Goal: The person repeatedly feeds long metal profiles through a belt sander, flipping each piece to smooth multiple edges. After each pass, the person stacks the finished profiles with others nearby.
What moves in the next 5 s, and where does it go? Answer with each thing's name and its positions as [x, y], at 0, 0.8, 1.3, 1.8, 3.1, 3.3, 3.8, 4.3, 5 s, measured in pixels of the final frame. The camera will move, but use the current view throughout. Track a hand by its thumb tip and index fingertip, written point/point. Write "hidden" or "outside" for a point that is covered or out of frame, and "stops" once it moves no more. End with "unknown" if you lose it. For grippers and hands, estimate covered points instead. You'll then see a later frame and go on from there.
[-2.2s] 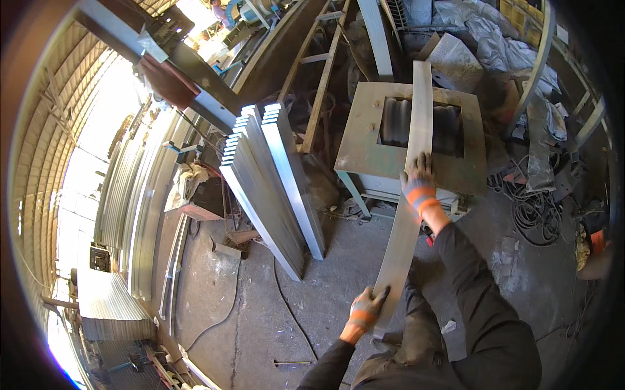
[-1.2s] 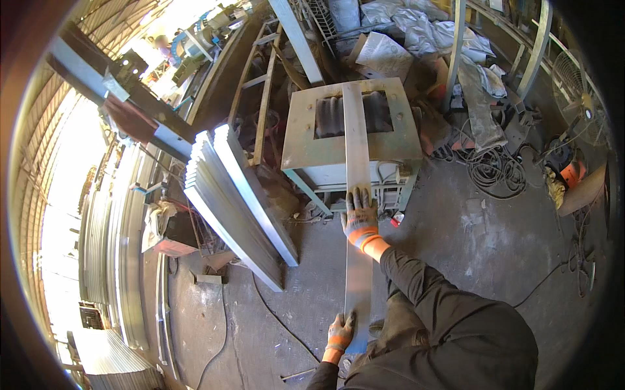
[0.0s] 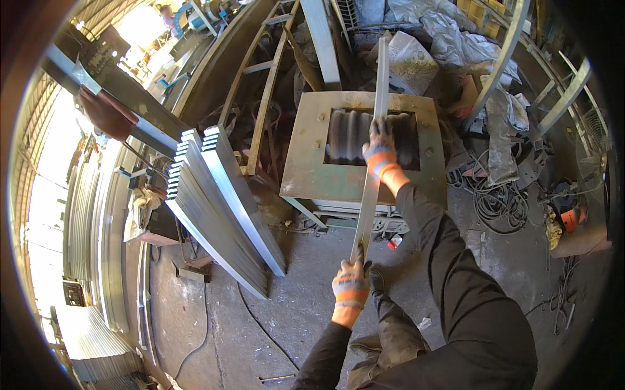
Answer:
long silver metal profile: [373, 174] [331, 314] outside [350, 334] [369, 249] [364, 279] [360, 225] [382, 177] [354, 298]
left hand: [369, 265]/[358, 243] outside outside outside [343, 324]/[357, 334] [336, 354]/[347, 364] [348, 318]/[335, 316] [381, 235]/[365, 245] [336, 379]/[323, 372]
right hand: [367, 142]/[375, 118] [310, 319]/[329, 297] outside [344, 345]/[322, 353] [362, 216]/[368, 193] [354, 266]/[362, 247] [362, 195]/[366, 177] [368, 128]/[376, 112] [339, 283]/[353, 261]

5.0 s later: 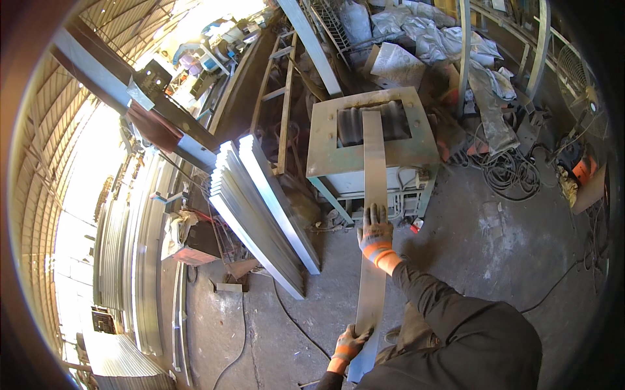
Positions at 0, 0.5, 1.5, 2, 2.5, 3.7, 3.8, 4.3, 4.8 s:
long silver metal profile: [375, 239] [368, 169] [371, 224] [372, 201] [376, 140] [363, 288] [363, 287] [370, 292] [372, 221]
left hand: [371, 331]/[358, 329] [381, 240]/[364, 236] [376, 324]/[362, 322] [366, 296]/[361, 297] [378, 184]/[376, 194] [342, 377]/[342, 377] [334, 374]/[338, 373] [349, 378]/[356, 372] [371, 321]/[360, 321]
right hand: [360, 228]/[368, 206] [360, 144]/[360, 127] [362, 220]/[367, 197] [375, 180]/[374, 164] [361, 112]/[363, 100] [361, 297]/[378, 271] [367, 298]/[374, 274] [377, 286]/[372, 278] [369, 214]/[381, 188]

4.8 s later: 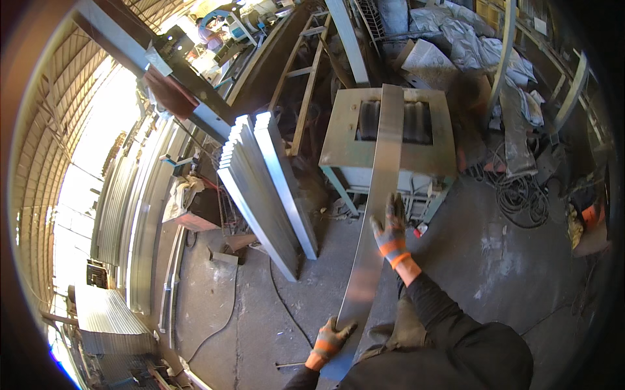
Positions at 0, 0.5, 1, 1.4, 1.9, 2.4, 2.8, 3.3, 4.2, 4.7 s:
long silver metal profile: [377, 226] [398, 144] [387, 212] [379, 242] [387, 158] [387, 151] [395, 134] [382, 209] [337, 296] [380, 172]
left hand: [356, 324]/[346, 321] [389, 192]/[391, 177] [368, 297]/[362, 301] [355, 342]/[338, 342] [357, 264]/[341, 246] [384, 225]/[377, 222] [394, 176]/[392, 173] [363, 298]/[361, 292] [270, 353]/[234, 325] [362, 268]/[346, 270]
right hand: [375, 218]/[393, 194] [383, 107]/[392, 96] [370, 209]/[384, 187] [358, 258]/[385, 235] [383, 162]/[397, 146] [378, 137]/[386, 121] [385, 100]/[391, 91] [370, 200]/[380, 185] [352, 297]/[320, 273] [377, 161]/[373, 141]

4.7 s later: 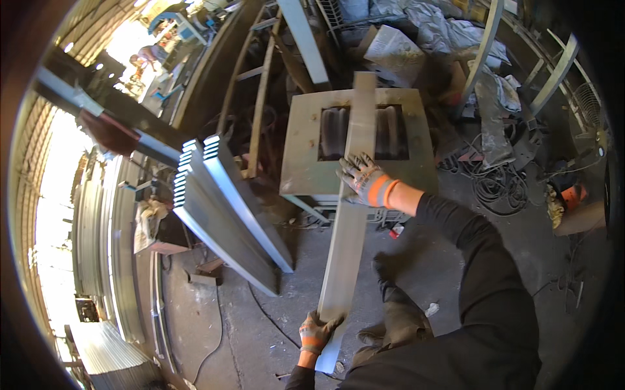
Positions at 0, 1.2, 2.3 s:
long silver metal profile: [352, 210] [349, 291] [367, 160]
left hand: [343, 316]/[327, 314] [338, 369]/[324, 369] [363, 220]/[355, 212]
right hand: [347, 196]/[341, 170] [332, 285]/[347, 258] [356, 116]/[361, 104]

